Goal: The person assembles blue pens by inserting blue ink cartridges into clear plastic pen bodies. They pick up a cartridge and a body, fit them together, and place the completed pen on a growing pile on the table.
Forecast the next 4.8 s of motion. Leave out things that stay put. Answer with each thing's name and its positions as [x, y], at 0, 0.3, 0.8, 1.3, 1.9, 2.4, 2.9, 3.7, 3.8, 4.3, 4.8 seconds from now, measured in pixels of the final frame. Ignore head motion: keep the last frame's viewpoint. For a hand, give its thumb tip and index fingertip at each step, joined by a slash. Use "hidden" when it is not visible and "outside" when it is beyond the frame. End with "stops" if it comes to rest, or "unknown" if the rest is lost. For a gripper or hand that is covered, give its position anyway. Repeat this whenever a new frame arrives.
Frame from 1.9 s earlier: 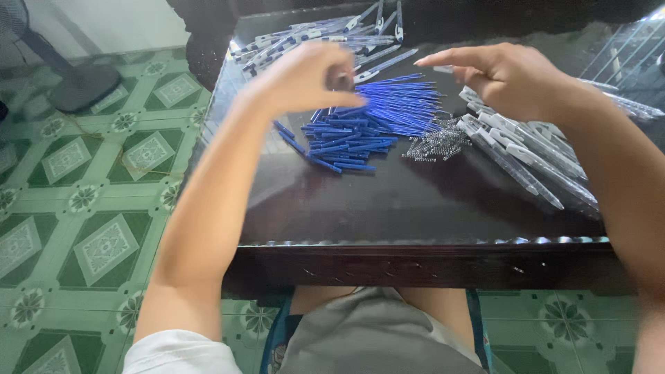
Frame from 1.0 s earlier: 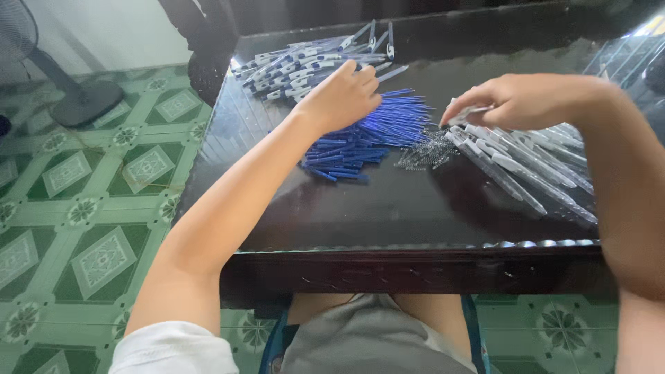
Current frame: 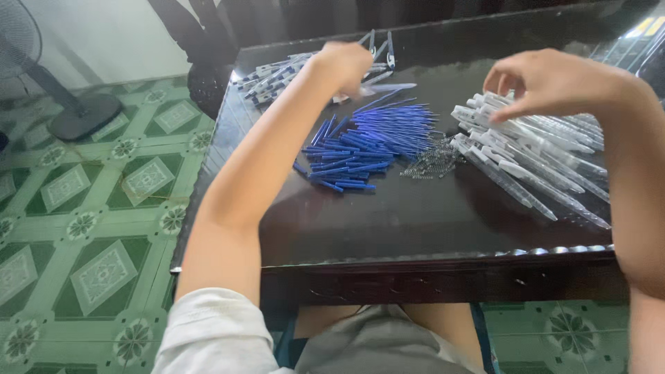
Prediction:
clear pen with white clip: [378, 89] [414, 48] [406, 105] [409, 115] [453, 87] [449, 103] [480, 115] hidden hidden hidden hidden
left hand: [354, 89]/[348, 93] [385, 43]/[390, 40] [364, 105]/[365, 116] [387, 120]/[375, 136] [346, 135]/[341, 136] [373, 116]/[381, 116] [356, 92]/[348, 90] [333, 105]/[332, 87] [338, 106]/[337, 93] [346, 73]/[353, 63] [412, 93]/[384, 102]
right hand: [487, 119]/[489, 98] [412, 88]/[404, 30] [402, 110]/[392, 110] [402, 127]/[387, 113] [447, 90]/[429, 98] [442, 109]/[422, 116] [472, 133]/[460, 123] [481, 86]/[506, 89] [484, 79]/[510, 86] [449, 65]/[454, 24] [423, 97]/[408, 97]

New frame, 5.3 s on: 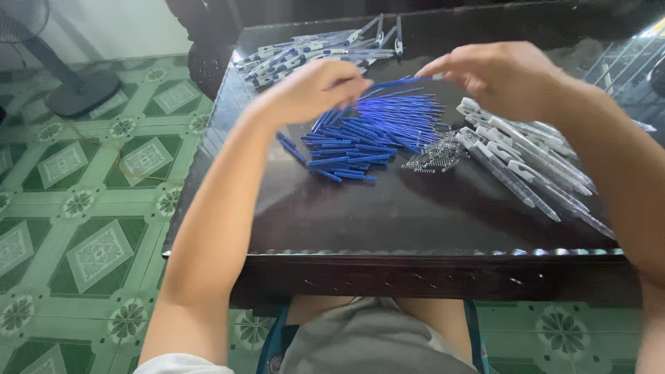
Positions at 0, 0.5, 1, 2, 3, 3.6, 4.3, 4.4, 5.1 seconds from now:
clear pen with white clip: [445, 75] [445, 85] [481, 107] [510, 100] hidden hidden hidden hidden hidden
clear pen with white clip: hidden hidden hidden hidden [436, 10] [424, 121] [439, 83] stops
thin blue ink cartridge: hidden [406, 88] [393, 94] hidden hidden hidden hidden hidden hidden
left hand: [371, 90]/[356, 107] [389, 119]/[376, 89] [356, 93]/[362, 91] [412, 57]/[409, 52] [393, 17]/[405, 18] [403, 134]/[369, 129] [358, 87]/[348, 116] [349, 91]/[345, 116] [385, 109]/[380, 83]
right hand: [469, 79]/[424, 78] [445, 86]/[416, 93] [484, 113]/[453, 129] [493, 107]/[504, 104] [475, 65]/[507, 53] [425, 125]/[422, 123] [456, 90]/[404, 83] [459, 83]/[414, 78] [451, 86]/[412, 84]

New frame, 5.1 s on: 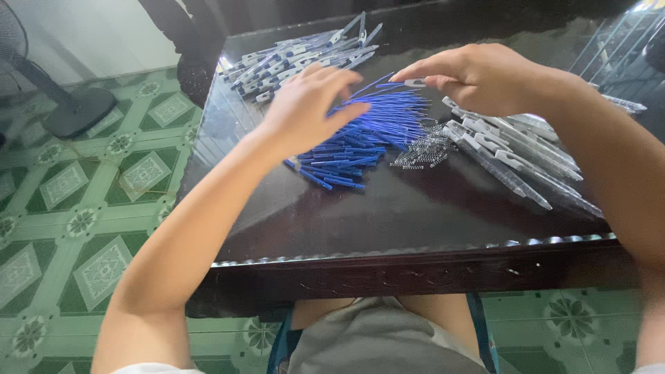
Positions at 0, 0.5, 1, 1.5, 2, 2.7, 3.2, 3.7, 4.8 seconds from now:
clear pen with white clip: [426, 83] [463, 81] [472, 106] [483, 70] hidden hidden hidden hidden hidden
clear pen with white clip: hidden hidden hidden hidden [333, 51] [410, 83] [413, 79] [434, 55] [438, 85]
thin blue ink cartridge: [389, 85] [403, 78] hidden hidden hidden hidden hidden hidden hidden
short blue pen plunger: hidden hidden hidden hidden hidden [388, 85] [367, 86] [345, 87] hidden
left hand: [369, 110]/[362, 84] [362, 77]/[354, 74] [322, 89]/[318, 74] [303, 103]/[299, 95] [308, 68]/[307, 65] [384, 90]/[365, 84] [400, 78]/[374, 96] [334, 85]/[322, 110] [398, 96]/[391, 114]
right hand: [433, 82]/[395, 83] [486, 83]/[442, 90] [468, 119]/[456, 118] [485, 80]/[486, 80] [479, 77]/[500, 71] [409, 89]/[401, 88] [411, 89]/[398, 74] [468, 64]/[413, 73] [433, 99]/[404, 89]

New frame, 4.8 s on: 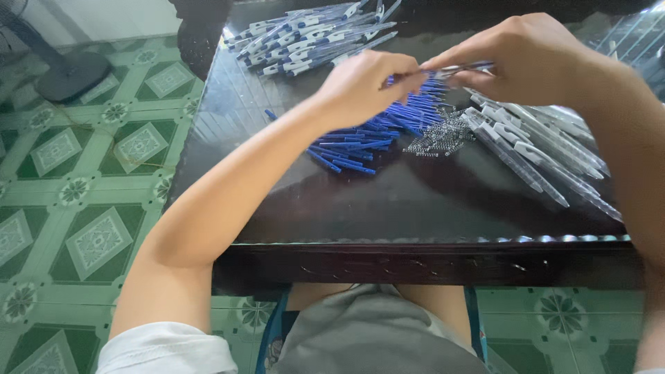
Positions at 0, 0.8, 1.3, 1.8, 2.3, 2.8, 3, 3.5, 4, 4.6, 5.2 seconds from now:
clear pen with white clip: [463, 69] [485, 90] [491, 84] hidden hidden hidden hidden hidden hidden hidden hidden
clear pen with white clip: [370, 44] [370, 44] [370, 44] [361, 60] [389, 22] [440, 25] [438, 51] [435, 48] [472, 42] [488, 44] [445, 69]
thin blue ink cartridge: [424, 73] [397, 69] [396, 69] [396, 69] [396, 69] hidden hidden hidden hidden hidden hidden
left hand: [422, 77]/[411, 97] [369, 65]/[365, 68] [345, 70]/[343, 53] [341, 70]/[326, 55] [357, 44]/[356, 11] [410, 45]/[415, 44] [423, 42]/[433, 37] [421, 52]/[398, 60] [374, 47]/[365, 72] [409, 92]/[397, 87] [435, 86]/[423, 107]
right hand: [456, 84]/[426, 71] [483, 104]/[456, 107] [488, 96]/[478, 87] [500, 71]/[524, 67] unknown

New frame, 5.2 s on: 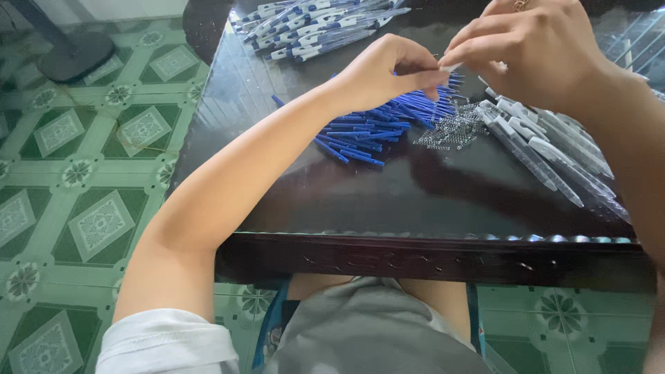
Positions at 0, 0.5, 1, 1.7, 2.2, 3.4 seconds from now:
clear pen with white clip: [468, 58] [466, 50] [452, 59] [496, 74] [492, 98] hidden
left hand: [452, 77]/[438, 99] [452, 87]/[447, 94] [452, 89]/[440, 107] [383, 58]/[380, 66] [332, 38]/[324, 20] [428, 30]/[421, 38]
right hand: [465, 48]/[448, 65] [477, 52]/[445, 74] [456, 50]/[440, 74] [507, 87]/[474, 87] [506, 106]/[453, 90] [444, 71]/[429, 27]

